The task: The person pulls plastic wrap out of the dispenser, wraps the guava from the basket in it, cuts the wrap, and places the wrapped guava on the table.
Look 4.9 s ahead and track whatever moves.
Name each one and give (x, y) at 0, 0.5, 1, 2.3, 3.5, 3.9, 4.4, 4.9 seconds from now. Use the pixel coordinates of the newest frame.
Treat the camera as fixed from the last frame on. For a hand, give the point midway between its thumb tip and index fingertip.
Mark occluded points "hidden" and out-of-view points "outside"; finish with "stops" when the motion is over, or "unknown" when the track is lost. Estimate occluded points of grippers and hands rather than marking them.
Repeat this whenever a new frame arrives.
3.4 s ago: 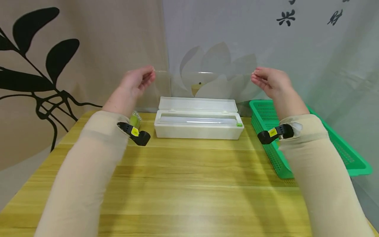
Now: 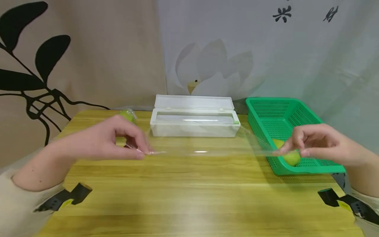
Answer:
clear plastic wrap sheet: (204, 142) (200, 175) (198, 172) stops
green guava: (288, 153) (288, 153) (288, 153) (288, 153) (283, 149) (285, 147) (292, 131) (285, 125)
left hand: (142, 158) (150, 218) (148, 226) (155, 189) stops
right hand: (295, 152) (263, 214) (245, 228) (232, 194) (284, 150) (286, 147) (294, 129) (288, 122)

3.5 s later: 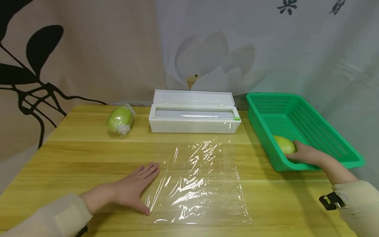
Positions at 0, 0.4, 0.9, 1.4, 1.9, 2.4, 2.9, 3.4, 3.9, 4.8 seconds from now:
clear plastic wrap sheet: (196, 171) (196, 171) (196, 171) (196, 171) (196, 171) (196, 171) (196, 176) (196, 180) (196, 183) (196, 179)
green guava: (284, 147) (286, 144) (294, 128) (288, 122) (264, 123) (226, 140) (205, 157) (199, 165) (196, 165) (199, 160)
right hand: (285, 148) (287, 144) (295, 127) (290, 120) (266, 120) (229, 138) (206, 153) (200, 162) (201, 161) (221, 180)

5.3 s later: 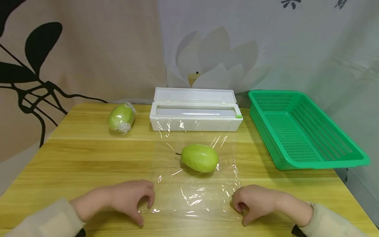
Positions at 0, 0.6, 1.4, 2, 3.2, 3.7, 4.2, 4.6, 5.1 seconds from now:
clear plastic wrap sheet: (197, 178) (198, 176) (200, 155) (199, 147) (197, 142) (200, 141) (199, 141) (200, 137) (202, 136)
green guava: (200, 158) (200, 158) (200, 158) (200, 158) (200, 151) (202, 151) (201, 151) (202, 145) (203, 139)
left hand: (141, 217) (141, 209) (148, 167) (151, 145) unknown
right hand: (241, 219) (247, 213) (254, 178) (247, 157) (207, 153) (205, 152) (203, 151) (205, 146) (207, 139)

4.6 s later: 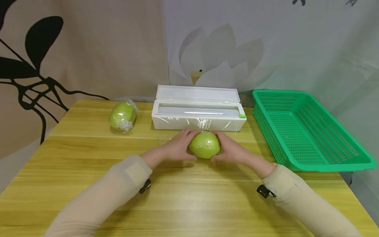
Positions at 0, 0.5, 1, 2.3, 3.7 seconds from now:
clear plastic wrap sheet: (203, 137) (205, 136) (205, 132) (204, 132) (217, 136)
green guava: (205, 145) (205, 138) (206, 134) (204, 133) (209, 135)
left hand: (196, 145) (194, 138) (192, 135) (192, 133) (227, 109)
right hand: (207, 146) (210, 139) (213, 131) (215, 131) (235, 115)

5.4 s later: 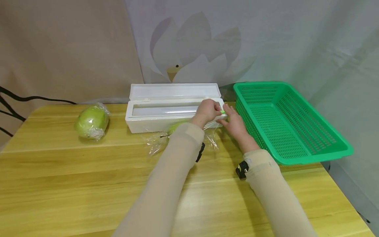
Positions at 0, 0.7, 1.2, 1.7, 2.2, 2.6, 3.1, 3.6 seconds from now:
small green slide cutter: (223, 112) (221, 112) (211, 113) (209, 113) (197, 114) (186, 115) (180, 115) (162, 115)
left hand: (217, 113) (214, 113) (206, 114) (203, 114) (191, 114) (181, 115) (173, 115) (156, 115)

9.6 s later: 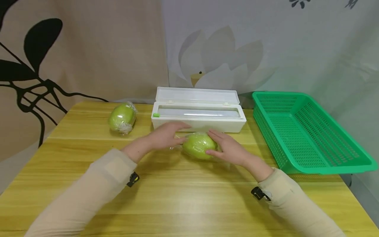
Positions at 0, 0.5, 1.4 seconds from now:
clear plastic wrap sheet: (198, 145) (208, 146) (209, 143)
left hand: (184, 134) (195, 143) (197, 143)
right hand: (204, 142) (224, 149) (224, 143)

